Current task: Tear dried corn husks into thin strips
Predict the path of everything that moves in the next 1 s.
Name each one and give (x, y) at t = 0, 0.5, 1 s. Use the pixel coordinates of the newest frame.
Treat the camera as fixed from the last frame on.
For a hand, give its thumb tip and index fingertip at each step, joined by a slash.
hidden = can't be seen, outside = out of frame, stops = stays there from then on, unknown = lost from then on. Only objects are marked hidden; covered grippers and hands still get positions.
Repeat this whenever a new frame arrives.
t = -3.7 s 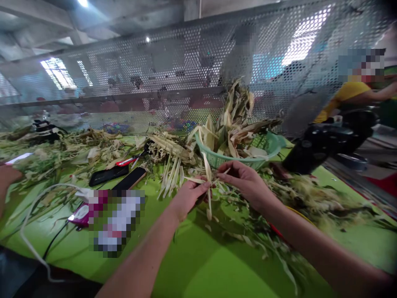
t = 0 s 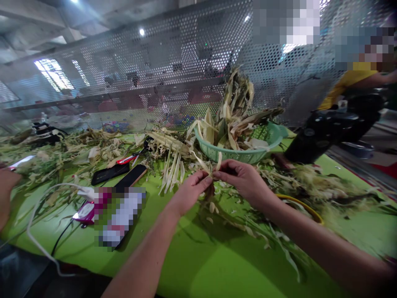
right hand: (214, 171)/(217, 173) (211, 175)/(215, 182) (212, 172)/(217, 178)

